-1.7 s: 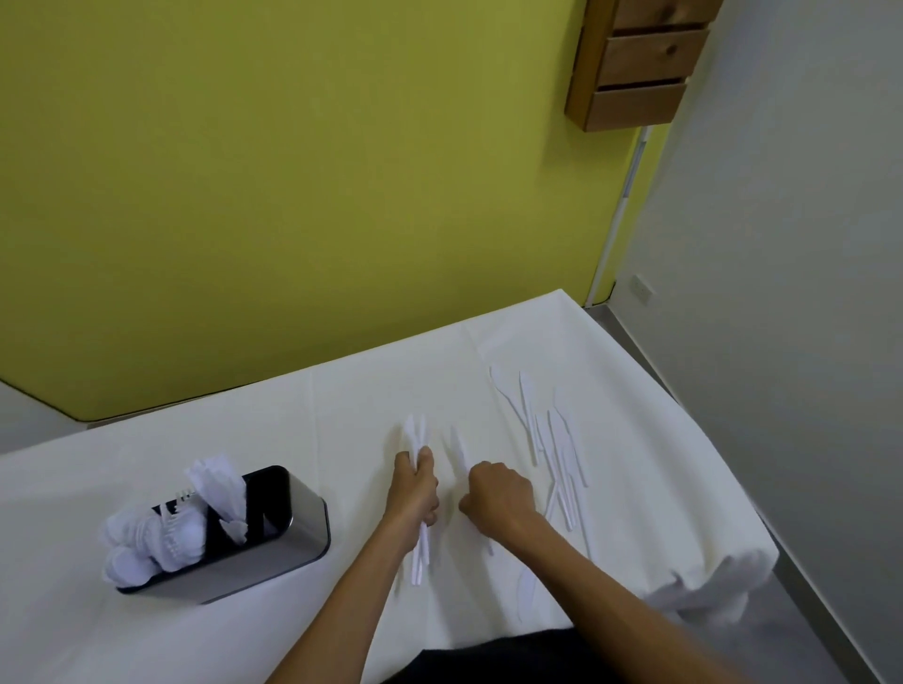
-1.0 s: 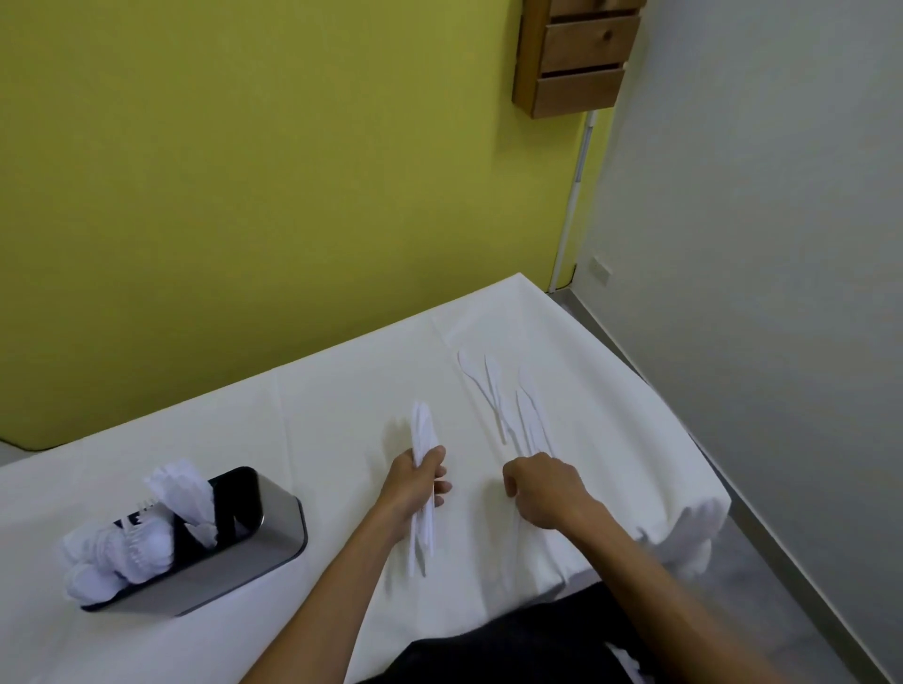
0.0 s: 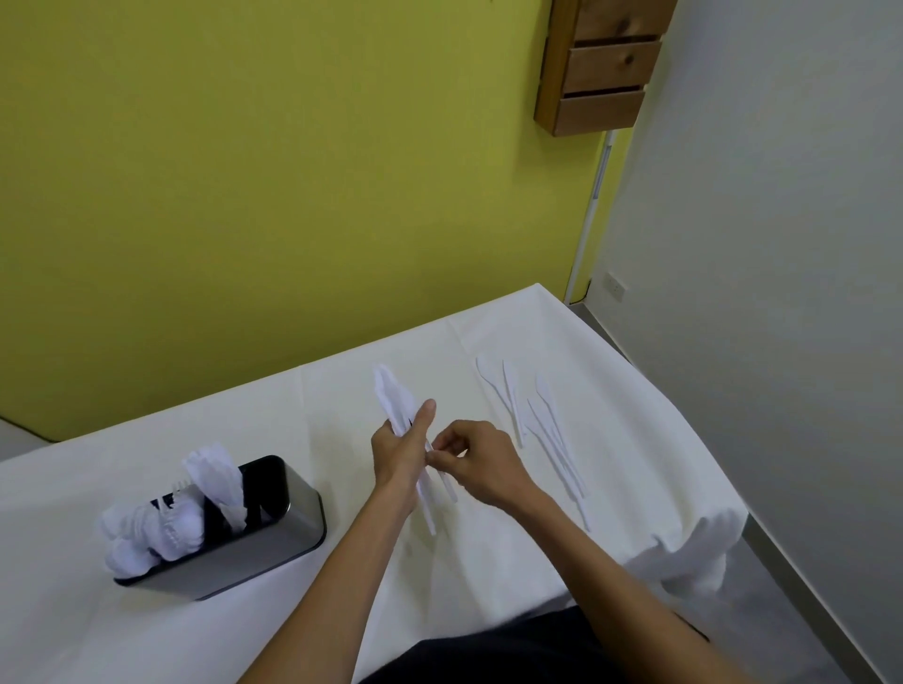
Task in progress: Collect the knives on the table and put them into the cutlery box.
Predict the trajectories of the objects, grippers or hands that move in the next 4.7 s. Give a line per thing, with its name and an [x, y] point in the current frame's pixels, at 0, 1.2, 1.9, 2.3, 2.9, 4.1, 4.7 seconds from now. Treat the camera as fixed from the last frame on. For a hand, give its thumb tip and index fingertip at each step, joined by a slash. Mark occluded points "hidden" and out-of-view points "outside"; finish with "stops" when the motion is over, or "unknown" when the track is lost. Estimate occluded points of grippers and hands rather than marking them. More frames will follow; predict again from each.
bunch of white plastic knives: [409, 440] [414, 414] [232, 418] [192, 441] [177, 461] hidden hidden
left hand: [428, 401]/[420, 423] [443, 413]/[429, 420] [265, 396]/[253, 421] [209, 408]/[203, 418] [202, 418]/[161, 415] [395, 433]/[404, 418] [482, 455]/[479, 454]
right hand: [431, 452]/[437, 453] [458, 316]/[454, 307] [346, 378]/[332, 389] [280, 444]/[267, 438] [275, 474]/[262, 457] [471, 434]/[479, 407] [561, 481]/[562, 492]

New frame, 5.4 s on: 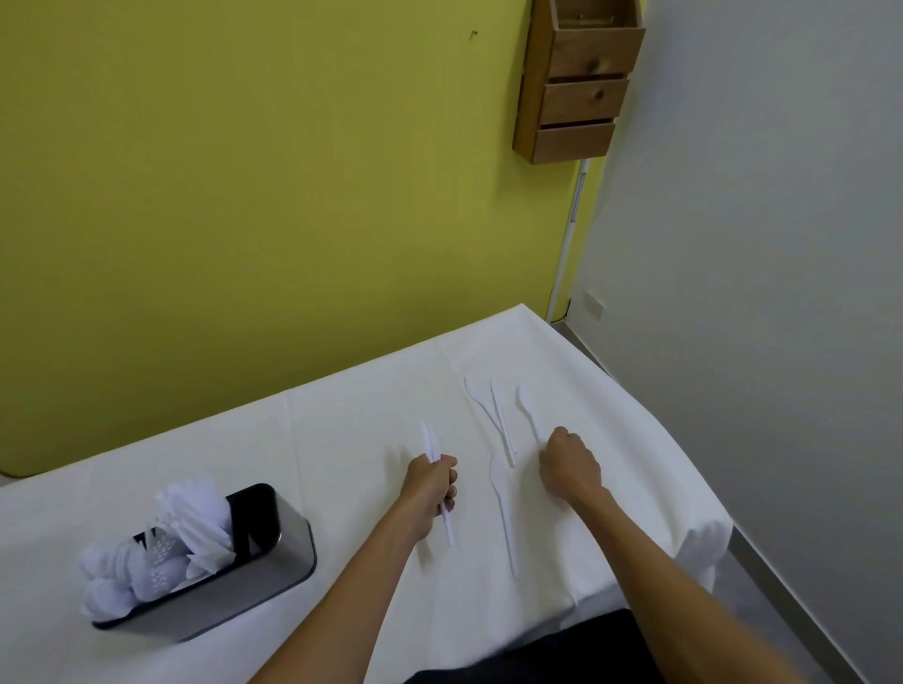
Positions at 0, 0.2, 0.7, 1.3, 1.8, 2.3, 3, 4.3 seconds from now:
bunch of white plastic knives: [439, 484] [432, 481] [441, 477] [431, 486] [411, 442] [205, 431] [187, 498] hidden
small bunch of white plastic knives: [504, 423] [504, 421] [492, 439] hidden hidden hidden hidden hidden
white plastic knife: [504, 513] [502, 511] [498, 505] [493, 498] hidden hidden hidden hidden
left hand: [444, 470]/[454, 467] [439, 468]/[449, 465] [456, 434]/[461, 455] [433, 464]/[437, 466] [405, 421]/[413, 425] [222, 415]/[228, 420] [222, 492]/[189, 511] [199, 496]/[214, 467]
right hand: [556, 456]/[557, 454] [505, 428]/[526, 431] [493, 462]/[506, 469] [506, 516]/[515, 523] [490, 441]/[478, 470] [320, 459]/[316, 451] [257, 501]/[256, 475] [245, 511]/[246, 471]

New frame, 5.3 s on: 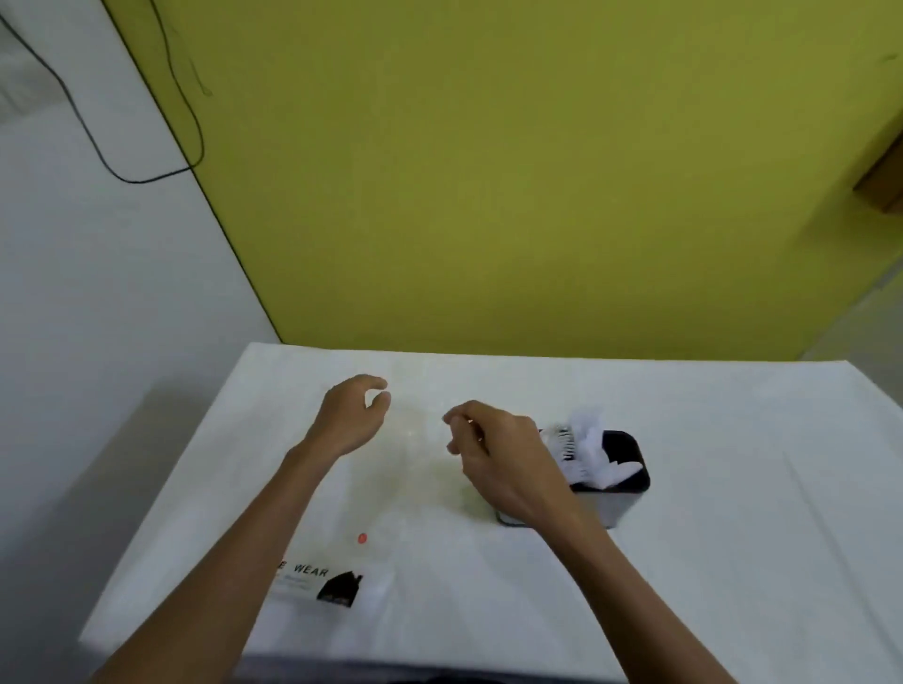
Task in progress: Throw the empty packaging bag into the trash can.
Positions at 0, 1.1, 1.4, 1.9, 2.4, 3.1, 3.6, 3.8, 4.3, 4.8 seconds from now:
gray and black cutlery box: [578, 487] [578, 487] [578, 487] [578, 487] [578, 487] [578, 487] [578, 487] [578, 487] [555, 489] [541, 430]
clear printed packaging bag: [346, 515] [462, 416] [715, 432] outside outside hidden hidden hidden hidden hidden
left hand: [383, 396]/[384, 388] [386, 363]/[388, 345] [624, 308]/[612, 293] outside outside outside [666, 500]/[682, 489] [577, 460]/[585, 426] [538, 503]/[504, 420] [521, 438]/[498, 380]
right hand: [460, 420]/[446, 427] [541, 395]/[562, 335] [894, 442]/outside outside outside outside [706, 544]/[711, 475] [646, 523]/[641, 444] [593, 505]/[584, 440] [574, 444]/[569, 391]

